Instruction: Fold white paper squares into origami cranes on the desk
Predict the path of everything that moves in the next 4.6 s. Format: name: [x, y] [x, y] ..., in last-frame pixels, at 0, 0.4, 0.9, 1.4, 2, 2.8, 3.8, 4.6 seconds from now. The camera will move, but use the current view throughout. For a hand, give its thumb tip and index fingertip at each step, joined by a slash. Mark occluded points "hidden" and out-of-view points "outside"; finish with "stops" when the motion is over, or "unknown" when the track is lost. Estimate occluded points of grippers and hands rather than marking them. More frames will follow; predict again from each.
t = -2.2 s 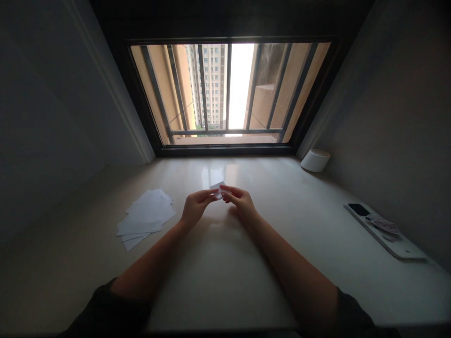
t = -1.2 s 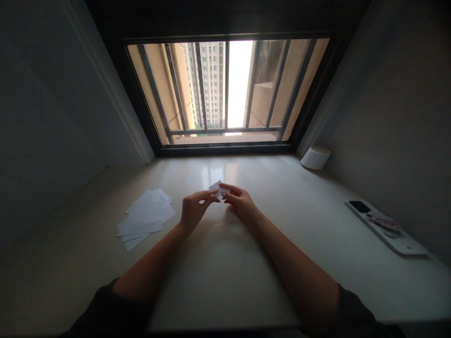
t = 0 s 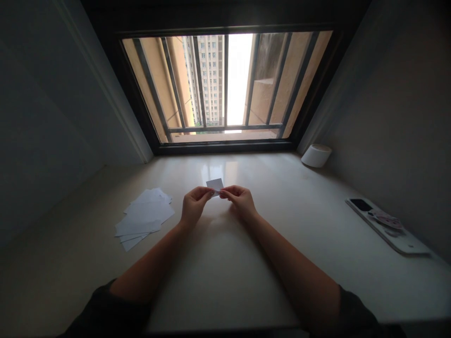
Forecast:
left hand: [214, 193]/[213, 191] [211, 191]/[210, 190] [211, 190]/[210, 190] [211, 191]/[211, 192] [211, 191]/[202, 187] [215, 193]/[206, 188] [214, 192]/[208, 183] [217, 196]/[214, 183]
right hand: [222, 192]/[222, 191] [220, 194]/[222, 191] [220, 193]/[221, 188] [222, 191]/[221, 187] [222, 191]/[222, 187] [222, 191]/[225, 189] [223, 190]/[224, 180] [226, 189]/[226, 187]

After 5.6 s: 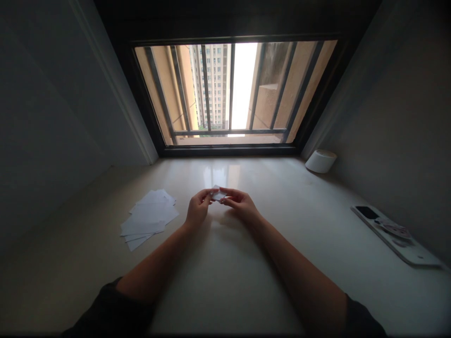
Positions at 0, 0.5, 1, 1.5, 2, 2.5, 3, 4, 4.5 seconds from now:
left hand: [214, 192]/[218, 190] [221, 197]/[220, 189] [218, 195]/[217, 188] [218, 195]/[216, 188] [217, 194]/[215, 186] [219, 196]/[209, 182] [221, 197]/[214, 187] [222, 198]/[215, 184] [222, 197]/[220, 189]
right hand: [223, 201]/[220, 189] [228, 192]/[227, 193] [227, 193]/[226, 193] [226, 193]/[226, 192] [226, 193]/[227, 191] [227, 193]/[232, 193] [228, 193]/[233, 192] [228, 193]/[235, 187] [231, 191]/[233, 186]

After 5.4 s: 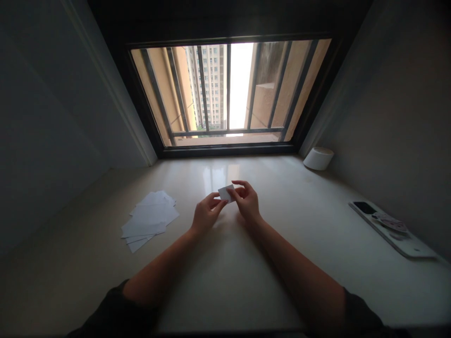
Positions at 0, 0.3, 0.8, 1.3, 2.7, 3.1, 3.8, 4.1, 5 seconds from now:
small folded white paper: [226, 193] [226, 193] [217, 193] [216, 192] [218, 186] [219, 186] [217, 187] [218, 188] [221, 189]
left hand: [228, 202]/[225, 193] [225, 200]/[223, 193] [215, 192]/[216, 187] [214, 194]/[213, 184] [217, 194]/[215, 191] [217, 193]/[216, 191] [216, 193]/[215, 192] [220, 195]/[208, 181] [221, 196]/[217, 186]
right hand: [230, 190]/[233, 183] [228, 194]/[227, 186] [218, 206]/[218, 195] [221, 202]/[222, 195] [226, 196]/[226, 192] stops

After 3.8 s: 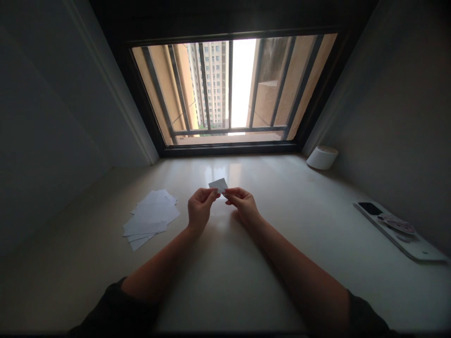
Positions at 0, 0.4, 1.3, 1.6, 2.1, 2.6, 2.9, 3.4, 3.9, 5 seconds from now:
small folded white paper: [218, 186] [218, 187] [221, 188] [221, 188] [222, 196] [221, 187] stops
left hand: [217, 192]/[216, 191] [220, 195]/[209, 180] [221, 195]/[218, 185] [218, 193]/[212, 181] [214, 196]/[215, 184] [220, 194]/[218, 185] [220, 195]/[216, 185] [219, 194]/[220, 191] [219, 194]/[218, 187] [221, 195]/[217, 186]
right hand: [226, 194]/[227, 191] [226, 195]/[227, 192] [225, 196]/[230, 190] [228, 194]/[235, 192] [225, 197]/[226, 190] [223, 201]/[222, 183] [224, 197]/[223, 185] [226, 193]/[224, 191] [228, 191]/[228, 189] [227, 192]/[229, 189]

